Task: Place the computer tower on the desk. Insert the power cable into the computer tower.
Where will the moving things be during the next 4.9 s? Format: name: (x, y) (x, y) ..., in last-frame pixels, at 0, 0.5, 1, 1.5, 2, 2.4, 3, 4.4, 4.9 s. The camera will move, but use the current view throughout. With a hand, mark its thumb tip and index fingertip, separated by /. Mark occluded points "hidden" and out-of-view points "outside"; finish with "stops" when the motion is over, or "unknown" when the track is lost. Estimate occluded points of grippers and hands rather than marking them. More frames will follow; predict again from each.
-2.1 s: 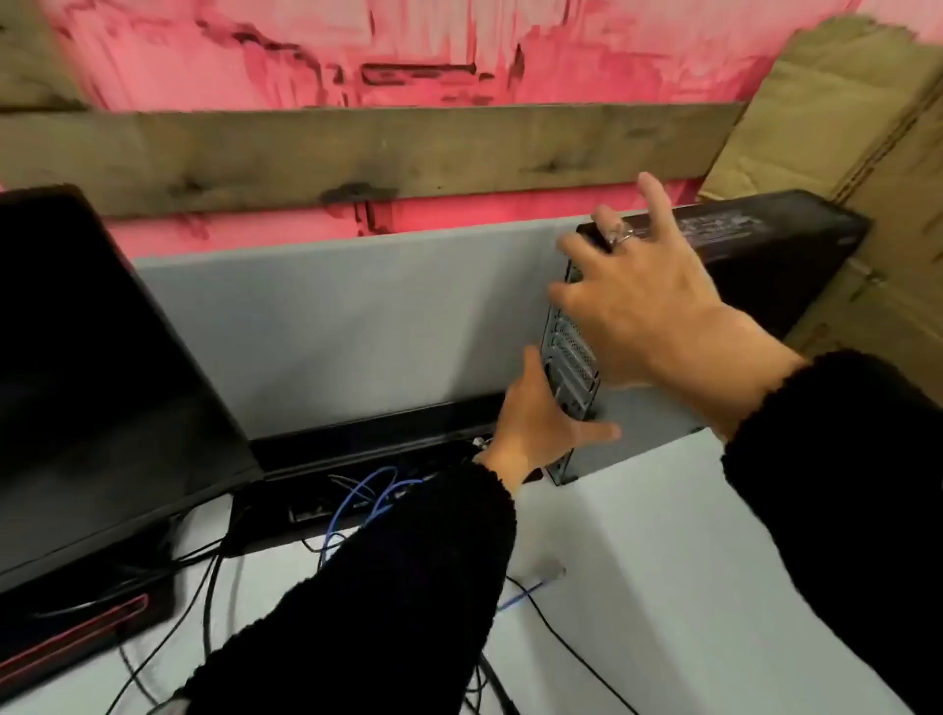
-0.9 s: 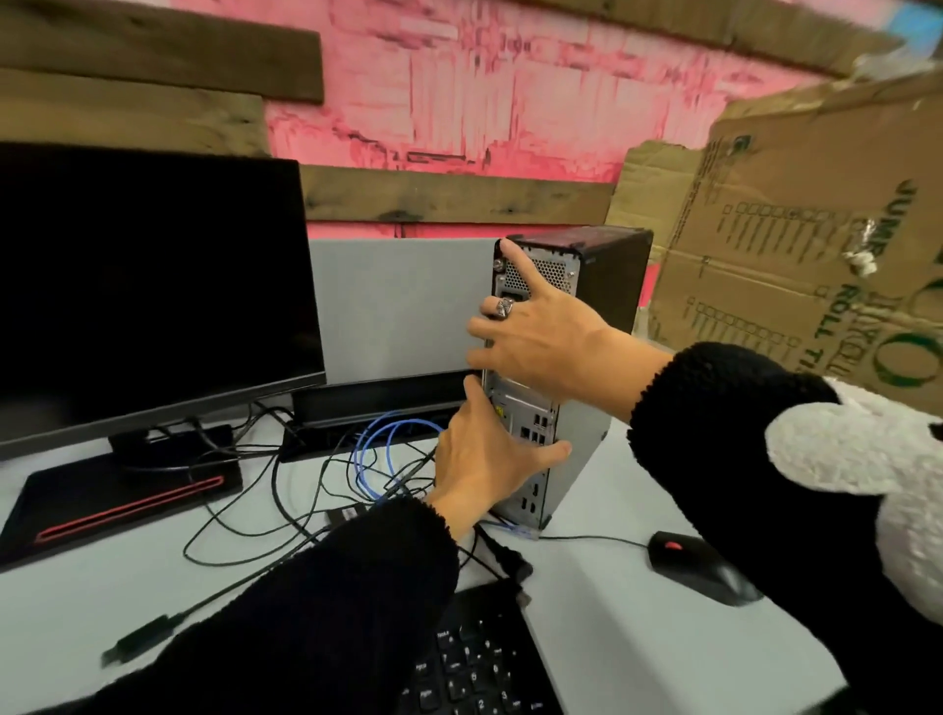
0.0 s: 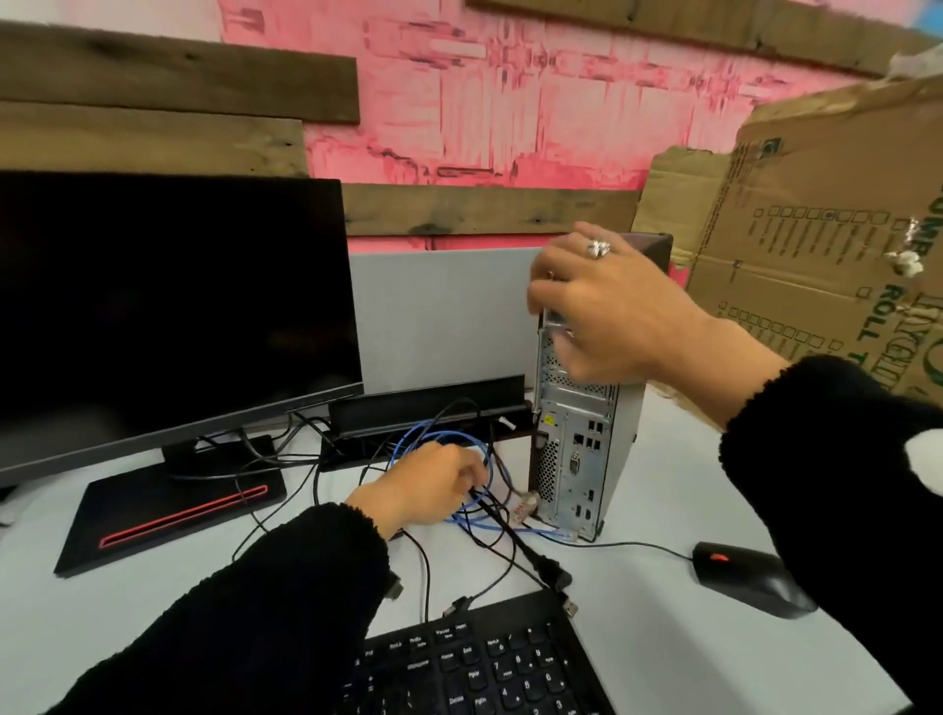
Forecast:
black computer tower: (592, 395) (595, 384) (604, 384) (606, 383) (607, 382) (607, 383) (601, 385) stops
black power cable: (530, 554) (530, 554) (515, 555) (457, 347) (507, 301) (554, 333) (544, 312) (536, 309) (545, 307)
left hand: (458, 478)/(480, 483) (492, 434)/(479, 437) (490, 527)/(494, 513) (465, 365)/(478, 387) (516, 309)/(512, 339) (555, 333)/(527, 378) (537, 313)/(523, 342) (519, 316)/(508, 338) (530, 322)/(524, 337)
right hand: (570, 340)/(546, 312) (537, 289)/(542, 255) (543, 268)/(540, 238) (571, 250)/(544, 241) (591, 231)/(548, 241) (575, 220)/(542, 252) (567, 226)/(540, 253) (566, 233)/(549, 261) (564, 233)/(550, 259)

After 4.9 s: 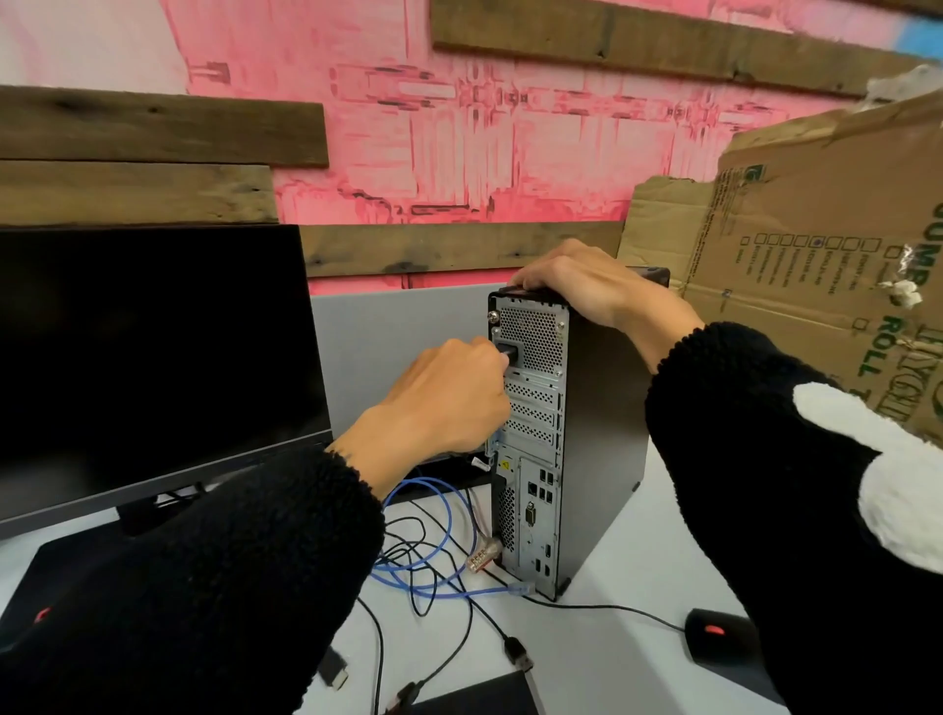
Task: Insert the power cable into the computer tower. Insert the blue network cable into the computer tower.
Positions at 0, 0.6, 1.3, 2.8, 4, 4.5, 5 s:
black computer tower: (566, 431) (597, 407) (590, 413) stops
black power cable: (505, 354) (533, 337) (491, 375) stops
blue network cable: (424, 543) (424, 543) (424, 543) (397, 544) (413, 515) (400, 496) (444, 506)
left hand: (489, 370)/(481, 388) (518, 346)/(507, 366) (426, 448)/(417, 465) (292, 606)/(274, 598) (419, 444)/(423, 444) (362, 381)/(327, 397) (394, 446)/(410, 464)
right hand: (521, 276)/(515, 300) (550, 268)/(551, 292) (603, 295)/(595, 309) (465, 538)/(440, 525) (480, 442)/(487, 439) (484, 512)/(493, 529) (570, 429)/(570, 454)

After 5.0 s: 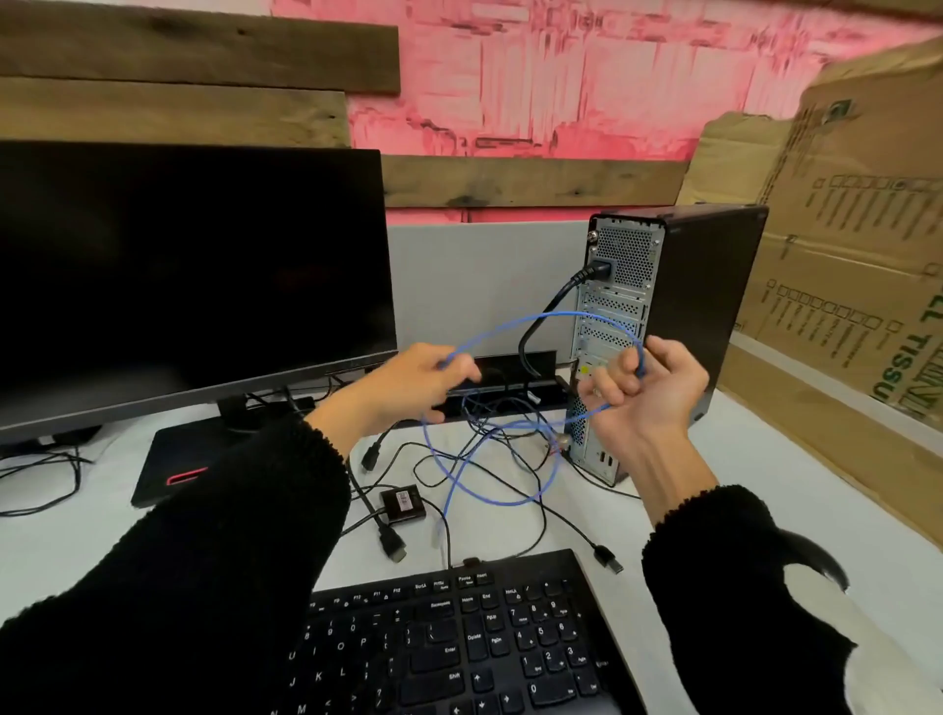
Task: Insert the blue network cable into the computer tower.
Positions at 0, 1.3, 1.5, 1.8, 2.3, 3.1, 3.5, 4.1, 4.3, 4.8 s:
blue network cable: (516, 405) (525, 490) (525, 486) (507, 491) (500, 488) (503, 488) (492, 480) (504, 442) (509, 439) (504, 403)
left hand: (469, 356)/(480, 374) (470, 463)/(445, 470) (470, 423)/(465, 438) (461, 421)/(476, 445) (467, 420)/(458, 438) (468, 412)/(465, 430) (464, 415)/(424, 379) (478, 323)/(495, 333) (483, 382)/(495, 428) (485, 370)/(489, 401)
right hand: (632, 347)/(631, 368) (543, 411)/(566, 429) (538, 434)/(525, 411) (511, 416)/(509, 385) (501, 418)/(488, 422) (505, 416)/(484, 400) (499, 391)/(504, 376) (469, 355)/(460, 372) (509, 294)/(494, 308) (489, 318)/(471, 332)

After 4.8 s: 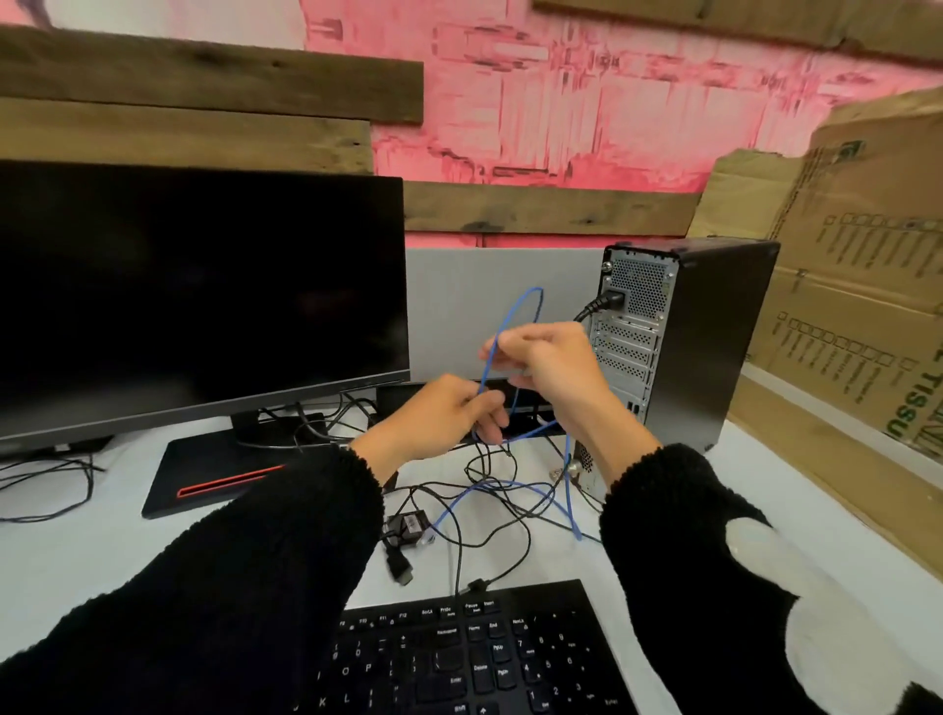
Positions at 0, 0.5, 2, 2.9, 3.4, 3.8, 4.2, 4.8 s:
blue network cable: (516, 427) (525, 353) (508, 449) (515, 466) (555, 501) (562, 520) (569, 521) (572, 518)
left hand: (498, 394)/(501, 425) (500, 374)/(510, 407) (473, 396)/(466, 430) (511, 355)/(531, 379) (565, 402)/(566, 425) (613, 448)/(594, 473) (600, 417)/(602, 441) (598, 420)/(603, 440)
right hand: (504, 344)/(487, 356) (489, 365)/(488, 393) (460, 343)/(459, 351) (516, 404)/(513, 416) (646, 257)/(654, 226) (630, 275)/(644, 248) (629, 279)/(643, 249) (629, 284)/(645, 248)

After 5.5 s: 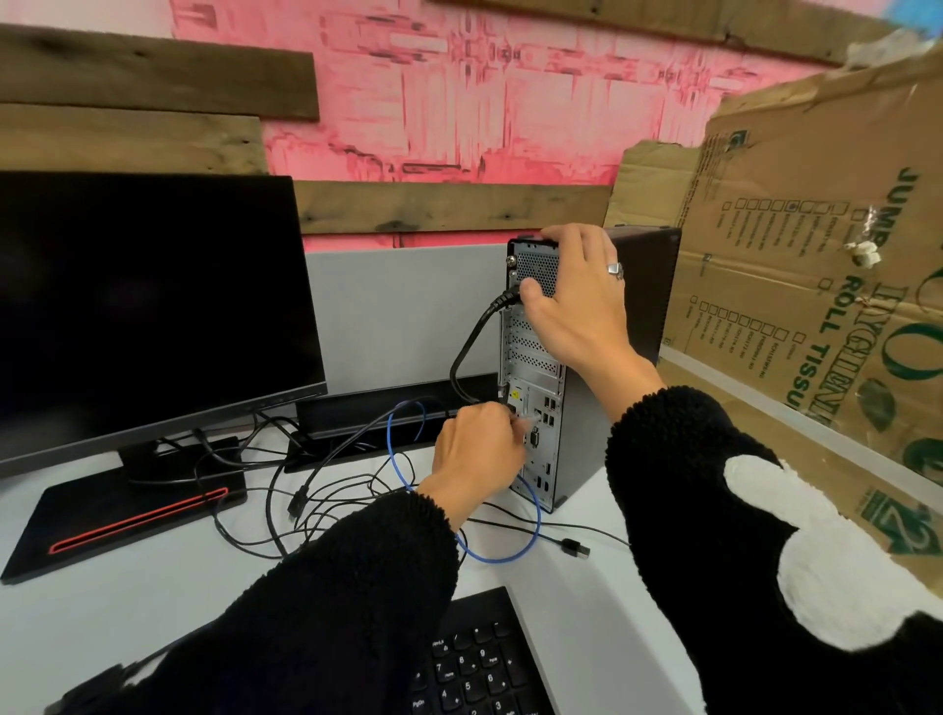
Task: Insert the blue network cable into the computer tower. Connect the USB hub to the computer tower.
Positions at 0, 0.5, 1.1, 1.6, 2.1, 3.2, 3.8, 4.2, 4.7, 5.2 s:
blue network cable: (497, 509) (504, 512) (510, 508) (482, 497) (433, 466) (371, 473) stops
black hub adapter with short cable: (245, 588) (245, 588) (245, 588) (245, 588) (245, 588) (199, 584) (162, 522) (191, 452) (62, 446) (177, 445)
black HDMI cable: (247, 618) (247, 618) (247, 618) (247, 618) (247, 618) (231, 598) (227, 543) (222, 567) (235, 529) (220, 596)
left hand: (524, 412)/(510, 437) (525, 414)/(520, 428) (534, 412)/(526, 422) (432, 441)/(443, 454) (343, 484)/(345, 490) (269, 577)/(261, 560) (283, 526)/(271, 489) (270, 571)/(266, 488) (253, 522)/(248, 483) (224, 510)/(179, 508)
right hand: (530, 279)/(544, 239) (529, 278)/(544, 238) (532, 267)/(542, 240) (528, 287)/(536, 238) (396, 532)/(389, 503) (316, 566)/(302, 542) (300, 506)/(312, 485) (379, 449)/(374, 416) (337, 422)/(321, 393) (328, 456)/(312, 430)

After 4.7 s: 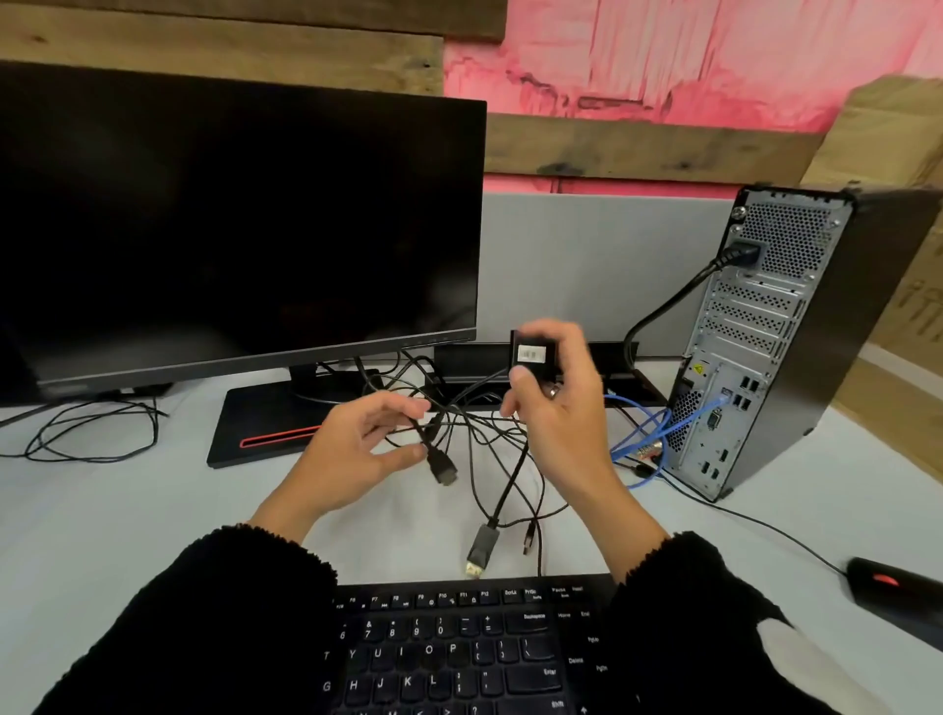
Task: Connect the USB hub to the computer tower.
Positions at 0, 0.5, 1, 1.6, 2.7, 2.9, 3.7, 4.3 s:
black hub adapter with short cable: (533, 354) (525, 373) (500, 390) (462, 403) (594, 365) (525, 355) (516, 370) (490, 382)
black HDMI cable: (438, 460) (416, 519) (416, 519) (416, 519) (386, 393) (443, 412) (428, 378) (392, 373)
left hand: (427, 454)/(424, 416) (384, 436)/(341, 427) (373, 404)/(379, 404) (427, 414)/(420, 365) (393, 411)/(401, 395) (424, 418)/(441, 409) (410, 398)/(416, 421) (390, 406)/(399, 407)
right hand: (525, 370)/(518, 338) (499, 402)/(487, 374) (475, 425)/(464, 395) (430, 430)/(412, 454) (557, 361)/(539, 370) (493, 372)/(483, 394) (489, 383)/(471, 390) (462, 417)/(458, 428)

